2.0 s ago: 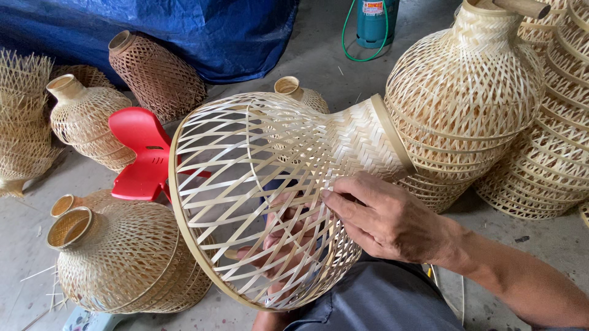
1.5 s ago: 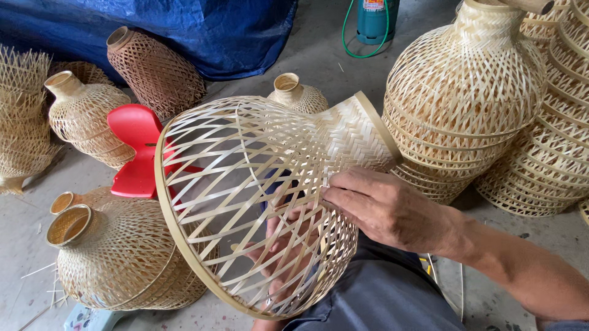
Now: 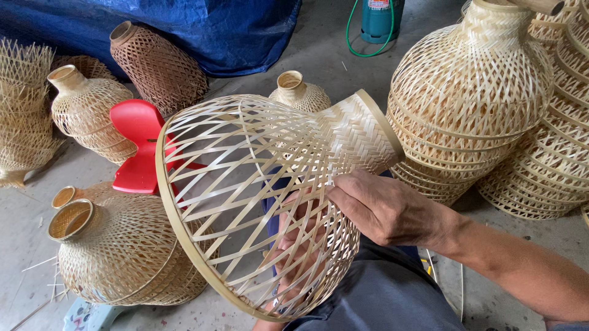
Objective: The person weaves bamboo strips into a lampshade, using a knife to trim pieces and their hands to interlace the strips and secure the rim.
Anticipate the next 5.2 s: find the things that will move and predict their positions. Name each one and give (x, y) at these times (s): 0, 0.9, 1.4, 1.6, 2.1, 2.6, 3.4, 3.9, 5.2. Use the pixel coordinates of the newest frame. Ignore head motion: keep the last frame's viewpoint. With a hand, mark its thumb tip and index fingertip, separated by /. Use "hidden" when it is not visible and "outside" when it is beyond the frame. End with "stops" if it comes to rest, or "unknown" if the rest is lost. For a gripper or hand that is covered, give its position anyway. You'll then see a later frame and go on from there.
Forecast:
woven bamboo lampshade: (273, 189) (274, 189) (271, 192) (274, 191) (274, 193) (282, 189) (281, 190) (289, 187) (289, 187)
left hand: (276, 254)/(279, 191) (282, 255)/(289, 196) (285, 256)/(291, 200) (286, 258)/(292, 202) (290, 258)/(295, 204) (294, 259)/(298, 207) (298, 255)/(302, 208) (295, 254)/(300, 207) (284, 247)/(297, 206)
right hand: (342, 205)/(334, 186) (333, 212)/(332, 188) (343, 206)/(331, 185) (343, 205)/(330, 183) (340, 211)/(332, 196) (338, 215)/(332, 202) (329, 223)/(328, 206) (340, 221)/(326, 207) (329, 228)/(309, 211)

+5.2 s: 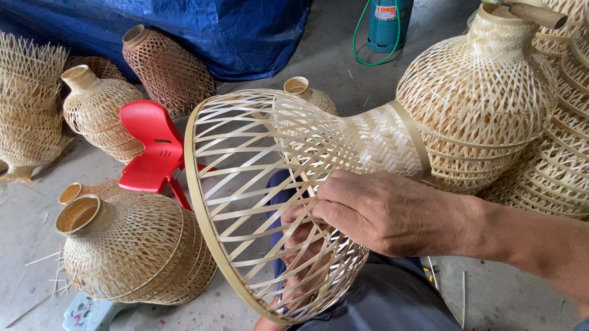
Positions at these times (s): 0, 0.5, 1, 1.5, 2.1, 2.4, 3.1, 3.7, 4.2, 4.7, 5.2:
woven bamboo lampshade: (296, 188) (289, 192) (291, 190) (292, 189) (293, 190) (296, 187) (296, 190) (301, 189) (329, 156) (344, 137) (348, 136)
left hand: (289, 247)/(302, 208) (301, 247)/(293, 213) (299, 250)/(299, 210) (292, 242)/(296, 204) (284, 249)/(291, 207) (283, 251)/(296, 206) (283, 257)/(296, 208) (276, 248)/(294, 200) (276, 209)/(293, 184) (254, 184)/(265, 177) (247, 181)/(258, 172)
right hand: (336, 229)/(317, 211) (338, 226)/(326, 206) (333, 221)/(316, 199) (329, 222)/(310, 193) (334, 224)/(321, 202) (332, 219)/(320, 198) (336, 218)/(317, 202) (360, 164)/(362, 143) (414, 132)/(424, 108) (404, 122)/(424, 99) (394, 137)/(405, 108)

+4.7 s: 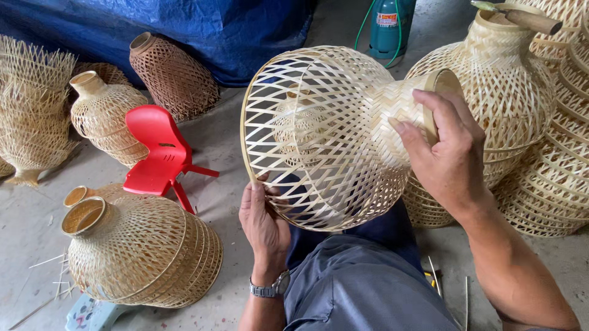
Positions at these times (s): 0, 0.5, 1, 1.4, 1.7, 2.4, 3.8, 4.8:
woven bamboo lampshade: (342, 136) (346, 136) (305, 128) (311, 129) (314, 130) (325, 136) (335, 148) (335, 125)
left hand: (254, 183)/(265, 177) (247, 181)/(258, 172) (235, 186)/(242, 176) (234, 188)/(245, 178) (235, 185)/(244, 174) (243, 182)/(252, 171) (258, 187)/(264, 178) (260, 186)/(260, 180)
right hand: (400, 121)/(419, 99) (390, 136)/(401, 108) (351, 165)/(357, 152) (335, 171)/(333, 162) (341, 172)/(338, 164) (324, 181)/(319, 165) (378, 168)/(402, 131) (392, 172)/(390, 168)

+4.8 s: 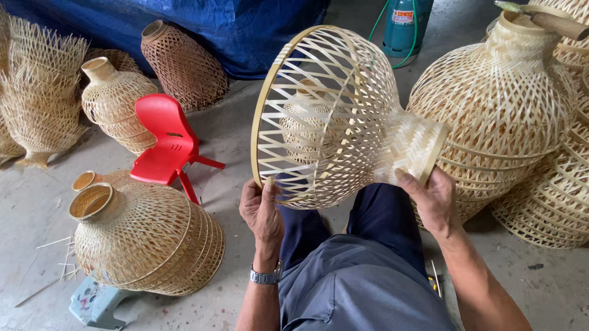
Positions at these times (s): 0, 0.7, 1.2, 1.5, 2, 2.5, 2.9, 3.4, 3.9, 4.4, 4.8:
woven bamboo lampshade: (346, 127) (347, 126) (350, 132) (352, 137) (357, 132) (361, 130) (360, 131) (363, 131) (366, 128) (360, 134) (358, 137)
left hand: (267, 184)/(267, 177) (243, 142)/(264, 135) (269, 138)/(272, 134) (272, 140)/(274, 138) (275, 144)/(276, 133) (275, 143)/(275, 131) (276, 141)/(277, 134) (281, 150)/(284, 138) (265, 138)/(278, 128) (274, 139)/(280, 134) (278, 135)/(281, 132)
right hand: (402, 178)/(400, 173) (394, 189)/(395, 184) (392, 193)/(397, 190) (398, 193)/(415, 209) (407, 189)/(413, 202) (412, 194)/(411, 194) (412, 191)/(413, 190) (419, 192)/(414, 189) (413, 200)/(416, 199) (410, 203)/(415, 206) (404, 207)/(408, 205)

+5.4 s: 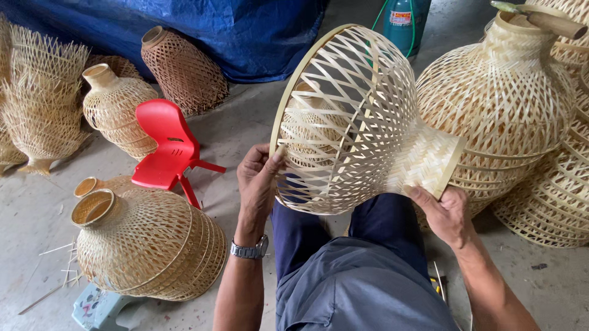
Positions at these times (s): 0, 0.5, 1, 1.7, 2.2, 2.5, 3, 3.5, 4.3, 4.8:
woven bamboo lampshade: (359, 129) (354, 134) (356, 138) (362, 138) (359, 137) (355, 135) (357, 118) (354, 119) (350, 130) (353, 144)
wooden-handled knife: (538, 18) (538, 18) (538, 18) (538, 18) (538, 18) (538, 18) (538, 18) (538, 18) (538, 18) (526, 21)
left hand: (278, 152)/(278, 144) (296, 75)/(294, 63) (267, 74)/(257, 63) (248, 88)/(252, 89) (259, 124)/(276, 121) (270, 136)/(277, 128) (264, 147)/(271, 141) (259, 151)/(270, 145) (271, 157)/(279, 154) (271, 163)/(279, 159)
right hand: (413, 192)/(412, 194) (401, 205)/(405, 207) (404, 206)/(410, 207) (408, 197)/(409, 201) (403, 205)/(418, 211) (405, 201)/(409, 193) (415, 182)/(414, 178) (402, 194)/(409, 193) (367, 171)/(375, 141) (534, 36)/(553, 11)

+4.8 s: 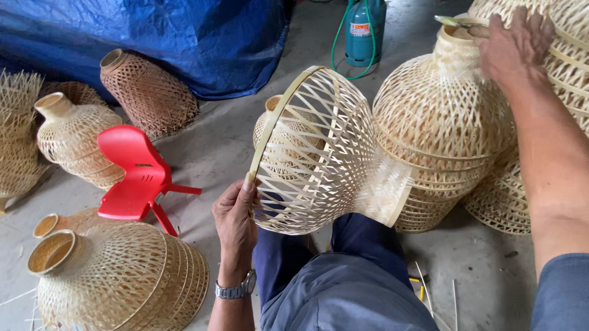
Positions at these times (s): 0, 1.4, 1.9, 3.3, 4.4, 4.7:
woven bamboo lampshade: (327, 158) (306, 141) (307, 148) (312, 163) (323, 168) (311, 158)
wooden-handled knife: (475, 29) (381, 177) (349, 179) (372, 180) (391, 128) (379, 187)
left hand: (247, 184)/(255, 179) (251, 180)/(259, 172) (256, 183)/(263, 174) (264, 187)/(272, 182) (260, 185)/(268, 179) (260, 183)/(268, 177)
right hand: (483, 44)/(497, 20) (374, 171)/(370, 177) (330, 187)/(316, 145) (302, 183)/(276, 150) (370, 108)/(369, 82) (335, 184)/(326, 145)

